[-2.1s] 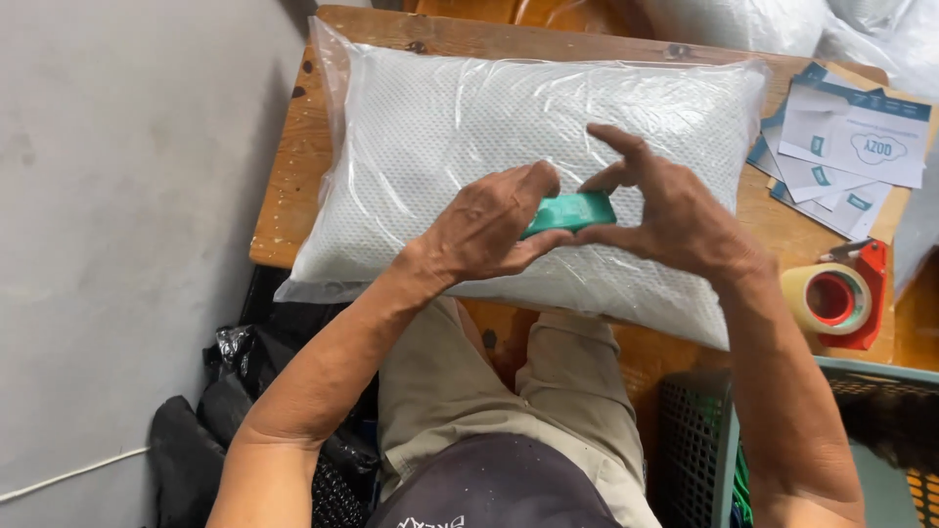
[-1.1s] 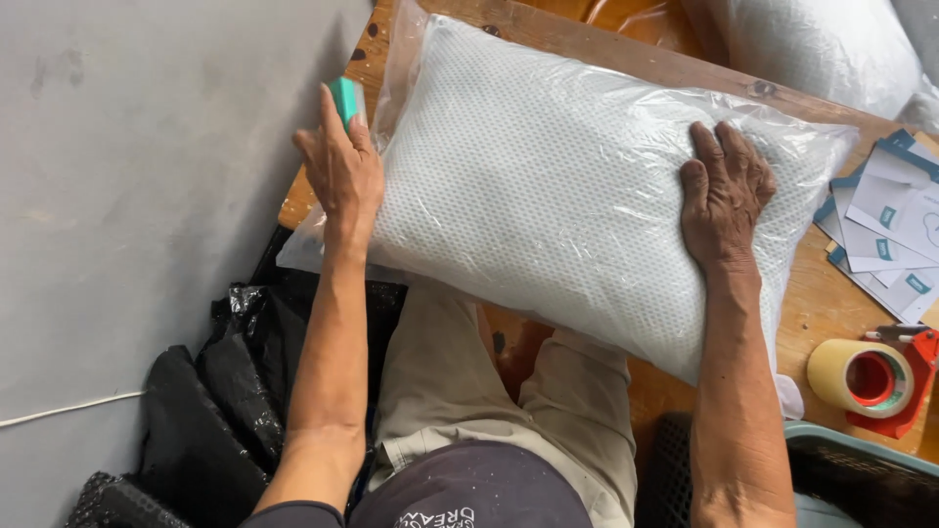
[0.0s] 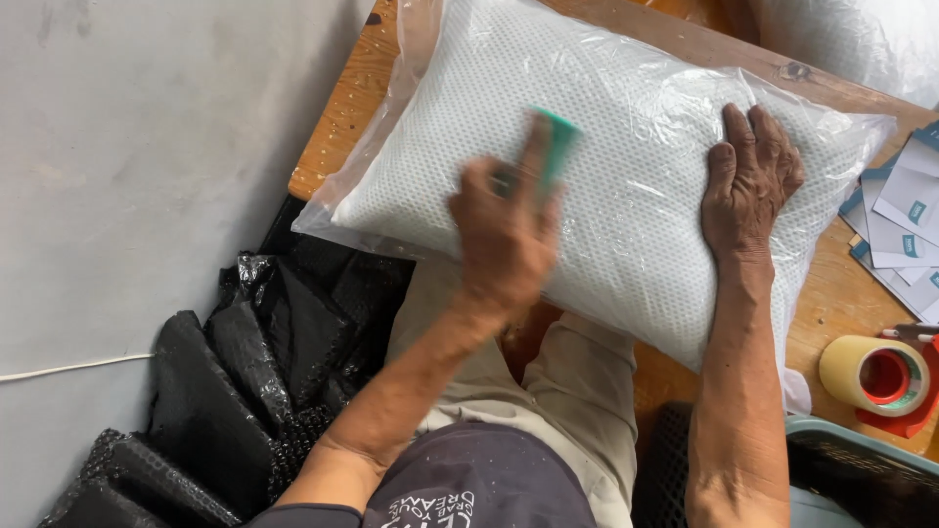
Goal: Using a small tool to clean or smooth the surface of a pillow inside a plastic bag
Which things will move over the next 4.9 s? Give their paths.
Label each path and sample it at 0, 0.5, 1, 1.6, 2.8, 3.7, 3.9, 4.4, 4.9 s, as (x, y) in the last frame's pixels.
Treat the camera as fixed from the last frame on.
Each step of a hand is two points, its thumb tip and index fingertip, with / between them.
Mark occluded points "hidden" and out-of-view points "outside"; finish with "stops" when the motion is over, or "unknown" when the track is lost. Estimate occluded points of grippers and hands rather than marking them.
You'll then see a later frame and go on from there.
small green brush: (540, 155) (416, 156) (558, 221) (369, 168) (407, 246) (318, 132) (644, 138) (482, 33) (628, 7)
left hand: (536, 187)/(494, 143) (448, 173)/(411, 126) (544, 240)/(509, 202) (400, 180)/(360, 147) (417, 242)/(381, 230) (345, 142)/(288, 115) (627, 157)/(619, 102) (492, 66)/(486, 17) (603, 57)/outside
right hand: (721, 151)/(727, 114) (718, 149)/(726, 113) (722, 150)/(729, 116) (719, 150)/(728, 115) (728, 152)/(737, 117) (724, 152)/(734, 116) (737, 158)/(751, 120) (727, 165)/(747, 129) (724, 172)/(745, 132)

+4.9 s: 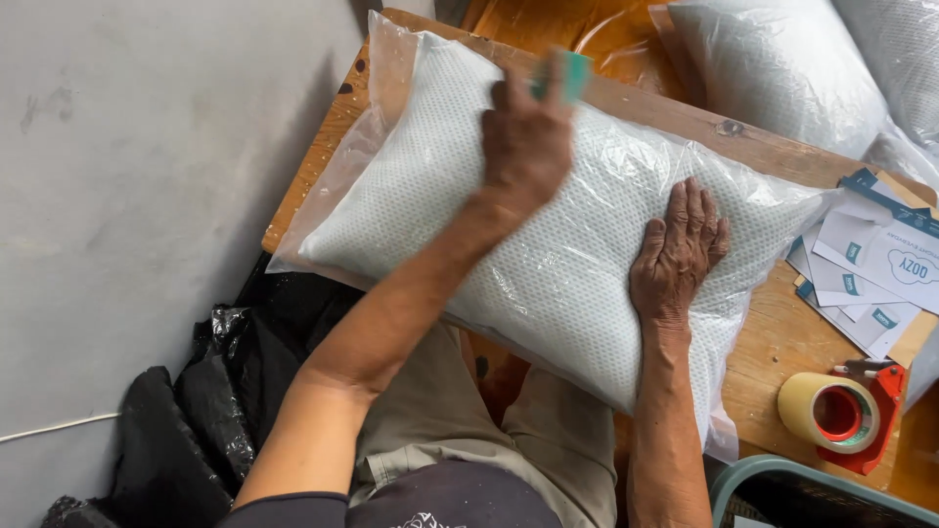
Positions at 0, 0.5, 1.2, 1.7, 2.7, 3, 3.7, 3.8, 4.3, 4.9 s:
small green brush: (563, 79) (481, 70) (418, 69) (602, 102) (437, 81) (399, 76) (340, 142) (307, 144) (350, 170) (242, 204)
white pillow in clear plastic bag: (555, 227) (548, 237) (545, 236) (548, 236) (551, 247) (550, 251) (532, 242) (536, 246) (458, 252) (495, 231)
left hand: (546, 121)/(531, 64) (498, 103)/(486, 61) (431, 87)/(419, 83) (613, 124)/(605, 101) (488, 109)/(492, 61) (392, 96)/(392, 89) (348, 155)/(336, 120) (310, 142)/(300, 123) (310, 187)/(302, 167) (280, 256)/(309, 266)
right hand: (661, 223)/(677, 186) (657, 225)/(674, 188) (651, 192)/(657, 204) (661, 207)/(665, 204) (660, 207)/(662, 184) (659, 207)/(659, 184) (654, 192)/(657, 172) (642, 186)/(648, 172) (361, 183)/(344, 152) (257, 214)/(238, 180)

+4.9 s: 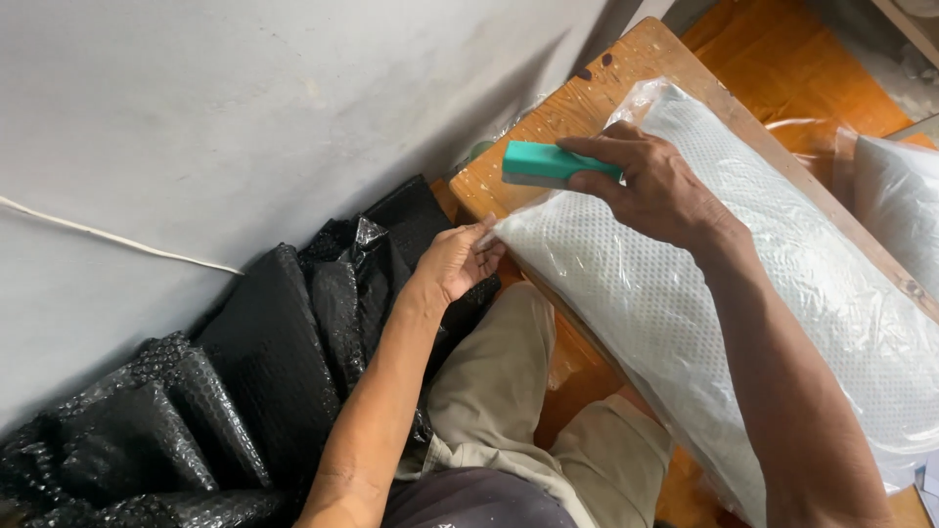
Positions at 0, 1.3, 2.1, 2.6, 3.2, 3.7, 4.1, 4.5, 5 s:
small green brush: (558, 166) (553, 143) (629, 70) (598, 148) (666, 103) (636, 139) (575, 124) (495, 141) (521, 214)
white pillow in clear plastic bag: (719, 293) (718, 280) (722, 289) (743, 273) (753, 311) (735, 285) (738, 290) (732, 299) (733, 296)
left hand: (490, 211)/(494, 229) (489, 229)/(482, 229) (485, 239)/(479, 245) (594, 181)/(575, 94) (674, 114)/(687, 71) (631, 139)/(646, 99) (570, 138)/(575, 94) (506, 173)/(503, 122) (527, 233)/(520, 192)
right hand: (571, 183)/(564, 142) (608, 140)/(592, 121) (633, 109)/(639, 89) (616, 161)/(627, 99) (762, 192)/(775, 175) stops

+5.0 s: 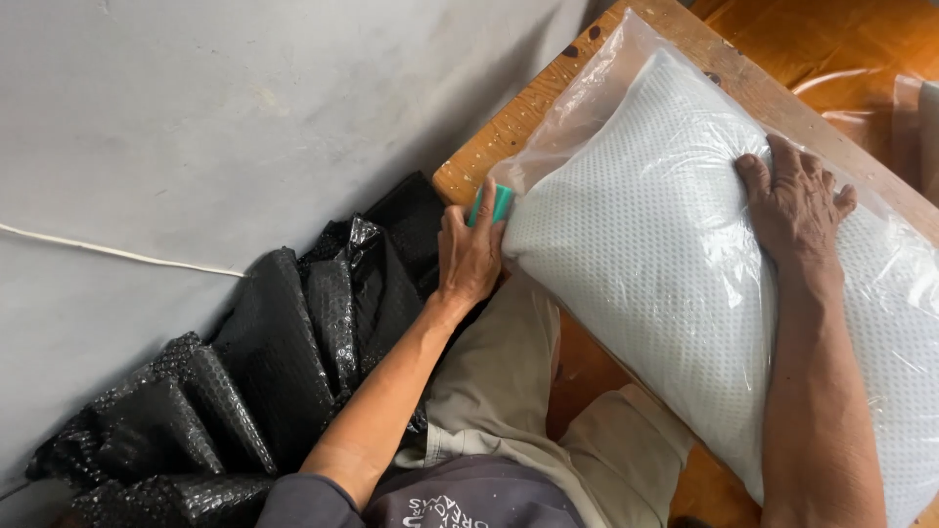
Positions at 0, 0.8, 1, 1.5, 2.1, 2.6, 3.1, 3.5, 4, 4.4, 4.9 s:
small green brush: (493, 205) (810, 404) (909, 456) outside outside outside (915, 251) outside outside (834, 115) outside
white pillow in clear plastic bag: (726, 279) (748, 298) (748, 298) (765, 312) (754, 304) (756, 310) (726, 319) (741, 325) (739, 345) (756, 324) (744, 320)
left hand: (502, 224)/(488, 183) (779, 405)/(880, 293) (868, 476)/outside (818, 447)/outside (820, 436)/(926, 341) (764, 428)/(843, 330) (732, 447)/(784, 359) (740, 451)/(788, 360) (691, 420)/(731, 352) (742, 436)/(786, 338) (733, 92)/(674, 95)
right hand: (748, 155)/(769, 141) (802, 429)/(846, 385) (873, 471)/(934, 452) outside outside outside (909, 257)/(898, 271) outside (617, 97)/(622, 93) (799, 201)/(793, 146) outside

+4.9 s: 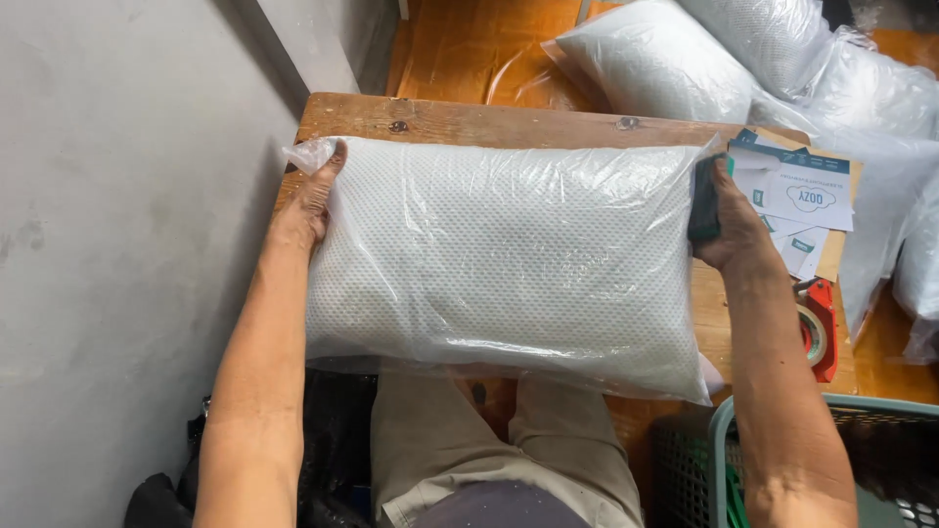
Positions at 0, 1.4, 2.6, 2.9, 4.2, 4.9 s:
small green brush: (709, 198) (715, 252) (396, 318) (486, 267) (688, 247) (687, 182)
white pillow in clear plastic bag: (506, 261) (519, 199) (521, 214) (516, 222) stops
left hand: (351, 141)/(342, 159) (335, 241)/(320, 232) (272, 290)/(257, 288) (439, 203)/(416, 162) (450, 220)/(415, 172) (474, 218)/(391, 136)
right hand: (719, 146)/(689, 176) (682, 268)/(711, 233) (387, 343)/(402, 290) (489, 280)/(495, 251) (688, 258)/(697, 235) (671, 196)/(713, 167)

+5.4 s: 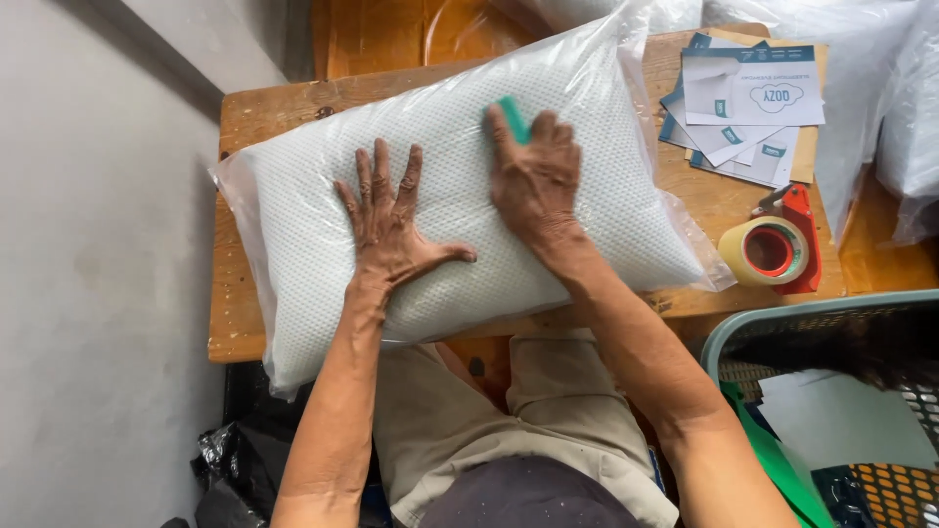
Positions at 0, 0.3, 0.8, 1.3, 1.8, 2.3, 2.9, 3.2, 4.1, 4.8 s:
small green brush: (514, 123) (615, 130) (535, 143) (635, 161) (444, 245) (652, 197) (501, 245) (657, 218) (674, 218) (566, 261)
left hand: (478, 255)/(410, 143) (488, 256)/(431, 146) (436, 250)/(411, 154) (444, 235)/(411, 153) (400, 229)/(408, 151) (441, 226)/(411, 152) (437, 216)/(408, 153) (472, 237)/(414, 152) (468, 236)/(412, 152) (464, 234)/(410, 151)
right hand: (496, 155)/(485, 114) (603, 143)/(625, 109) (536, 158)/(559, 110) (629, 171)/(635, 138) (466, 247)/(450, 206) (644, 206)/(653, 179) (493, 280)/(472, 242) (650, 229)/(668, 195) (646, 234)/(667, 197) (550, 283)/(544, 257)

